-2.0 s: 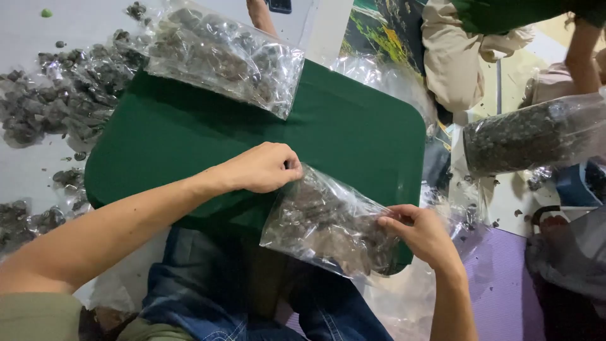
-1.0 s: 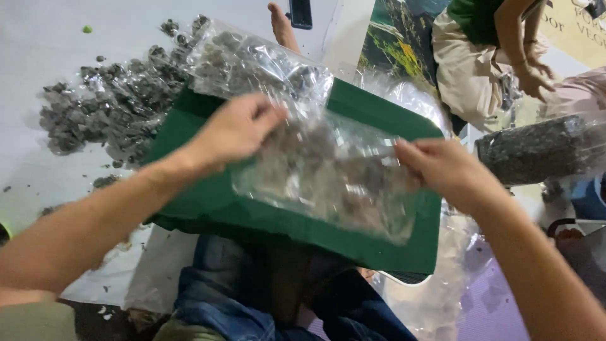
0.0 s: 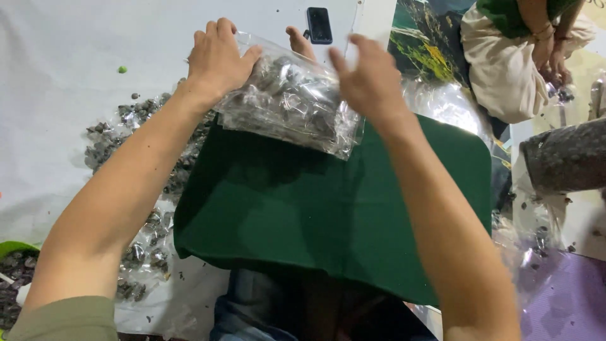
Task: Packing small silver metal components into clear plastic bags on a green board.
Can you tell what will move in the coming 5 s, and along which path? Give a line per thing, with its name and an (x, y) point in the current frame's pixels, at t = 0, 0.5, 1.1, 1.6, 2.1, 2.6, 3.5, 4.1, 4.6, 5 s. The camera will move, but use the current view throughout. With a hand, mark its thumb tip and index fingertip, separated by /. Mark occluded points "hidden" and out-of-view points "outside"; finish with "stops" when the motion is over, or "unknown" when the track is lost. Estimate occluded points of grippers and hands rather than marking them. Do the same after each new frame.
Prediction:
large clear bag filled with packets: (289, 97) (286, 109) (284, 110) (279, 108) (279, 108) (280, 108) (285, 111) stops
large clear flat plastic bag: hidden hidden hidden hidden hidden hidden hidden hidden (584, 319) (397, 273)
left hand: (254, 47)/(229, 31) (289, 64)/(278, 55) (285, 68)/(283, 59) (285, 71)/(282, 59) (287, 74)/(282, 61) (290, 75)/(283, 61) (263, 76)/(262, 39) (295, 209)/(297, 156) (315, 266)/(328, 239) (352, 269)/(354, 254)
right hand: (333, 53)/(352, 38) (284, 100)/(302, 72) (284, 97)/(298, 71) (283, 99)/(299, 69) (285, 99)/(298, 71) (286, 101)/(299, 72) (549, 293)/(575, 284) (460, 321)/(458, 315) outside (556, 333)/(546, 305)

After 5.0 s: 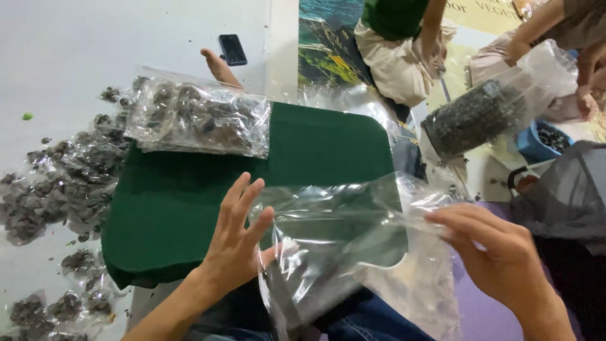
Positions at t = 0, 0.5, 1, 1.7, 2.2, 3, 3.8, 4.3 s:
large clear flat plastic bag: (341, 242) (334, 212) (321, 202) (321, 177) (321, 178) (323, 172) (326, 164) (326, 164)
left hand: (290, 238)/(274, 210) (261, 254)/(256, 248) (269, 251)/(281, 242) (305, 240)/(306, 231) (304, 228)/(305, 224) (306, 224)/(308, 213) (68, 212)/(68, 210) (93, 178)/(89, 188)
right hand: (444, 238)/(432, 217) (400, 165)/(389, 156) (389, 194)/(384, 184) (333, 238)/(335, 224) (339, 227)/(337, 222) (345, 236)/(328, 222) (346, 218)/(346, 206) (355, 224)/(355, 211)

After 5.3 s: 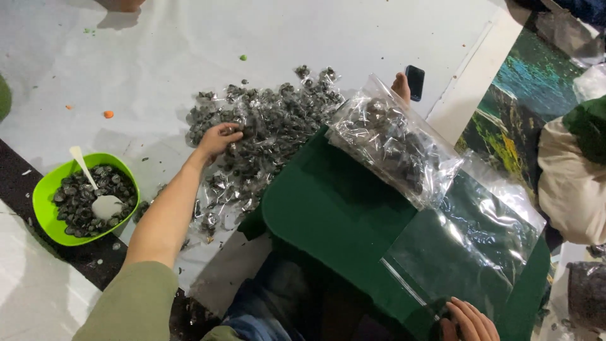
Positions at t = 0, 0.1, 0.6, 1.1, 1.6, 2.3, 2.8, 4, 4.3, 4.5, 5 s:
small packet of metal components: (233, 132) (229, 129) (265, 140) (419, 284) (460, 314) (478, 315) (482, 316) (475, 324) (479, 325) (480, 317) (478, 318)
left hand: (240, 136)/(240, 126) (236, 133)/(233, 122) (262, 158)/(265, 143) (418, 304)/(429, 288) (450, 332)/(462, 317) outside/(492, 278) (482, 313)/(473, 307) (485, 319)/(483, 317) (483, 326)/(489, 302) (482, 308)/(468, 284) (459, 320)/(488, 307)
right hand: (444, 321)/(450, 309) (446, 320)/(451, 308) (446, 325)/(456, 298) (445, 331)/(453, 295) (485, 339)/(499, 327) (506, 335)/(496, 337) (506, 333)/outside (490, 323)/(483, 323) (510, 327)/(500, 317) (498, 329)/(534, 314) (496, 329)/(491, 316)

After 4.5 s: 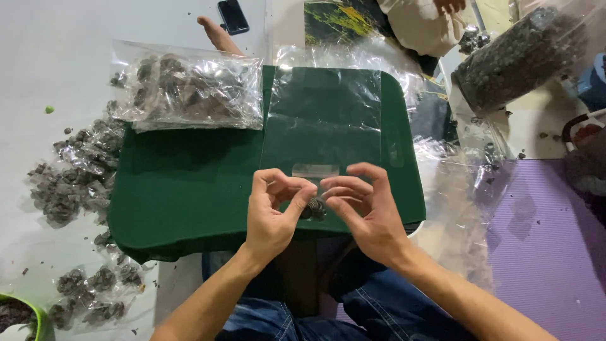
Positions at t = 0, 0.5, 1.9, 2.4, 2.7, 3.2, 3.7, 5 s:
large clear flat plastic bag: (323, 129) (323, 129) (323, 128) (333, 125) (336, 128) (344, 127) (340, 129) (327, 136)
small packet of metal components: (313, 201) (316, 202) (331, 210) (332, 206) (328, 200) (323, 191) (322, 183) (316, 168)
left hand: (312, 192)/(291, 181) (311, 213)/(316, 188) (294, 186)/(293, 186) (307, 177)/(312, 171) (313, 175)/(319, 170) (312, 179)/(320, 176) (313, 181)/(316, 176) (335, 239)/(320, 203)
right hand: (331, 200)/(348, 167) (333, 201)/(320, 194) (345, 198)/(331, 201) (349, 189)/(331, 191) (329, 201)/(326, 187) (329, 191)/(326, 167) (326, 199)/(325, 175) (329, 205)/(321, 175)

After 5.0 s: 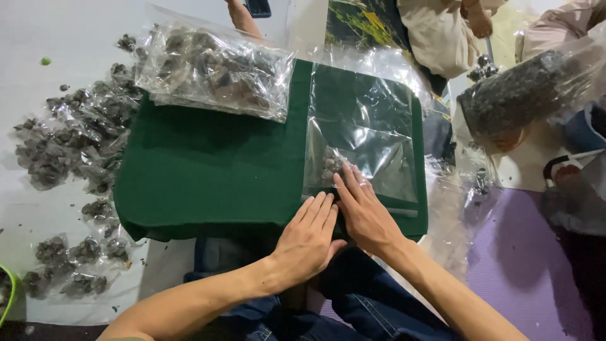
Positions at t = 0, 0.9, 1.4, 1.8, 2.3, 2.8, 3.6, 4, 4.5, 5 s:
small packet of metal components: (333, 169) (331, 154) (331, 156) (329, 129) (327, 120) (317, 104) (319, 104) (319, 90) (315, 88) (323, 87)
left hand: (345, 242)/(335, 203) (336, 250)/(332, 209) (340, 253)/(332, 211) (338, 254)/(332, 213) (336, 252)/(324, 208) (331, 253)/(329, 213) (330, 263)/(330, 221) (327, 266)/(331, 225) (326, 270)/(331, 228) (354, 121)/(348, 105)
right hand: (340, 207)/(337, 177) (330, 195)/(342, 157) (334, 196)/(345, 159) (325, 162)/(341, 132) (323, 154)/(342, 127) (311, 136)/(327, 112) (314, 130)/(325, 108) (307, 115)/(325, 93) (309, 120)/(322, 99) (319, 140)/(334, 117)

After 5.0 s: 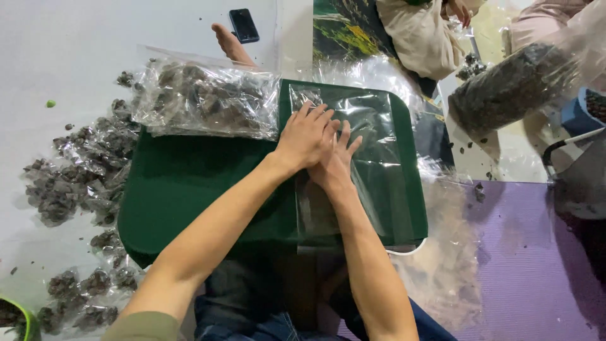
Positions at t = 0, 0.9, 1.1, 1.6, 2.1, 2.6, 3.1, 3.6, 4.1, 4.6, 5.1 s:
small packet of metal components: hidden hidden hidden hidden (81, 224) (134, 225) (320, 257) (343, 253) (338, 259) (340, 253) (342, 210)
left hand: (340, 126)/(332, 112) (221, 213)/(219, 206) (55, 194)/(53, 180) (103, 226)/(96, 192) (83, 227)/(77, 222) (139, 244)/(140, 212) (319, 270)/(321, 237) (311, 218)/(315, 212) (310, 219)/(316, 214) (313, 213)/(320, 207) (336, 212)/(334, 209)
right hand: (310, 148)/(322, 124) outside/(268, 329) outside/(187, 339) (187, 328)/(193, 322) outside/(189, 326) (230, 290)/(238, 274) (333, 268)/(334, 246) (355, 252)/(355, 248) (353, 254)/(349, 248) (358, 253)/(353, 244) (343, 218)/(348, 206)

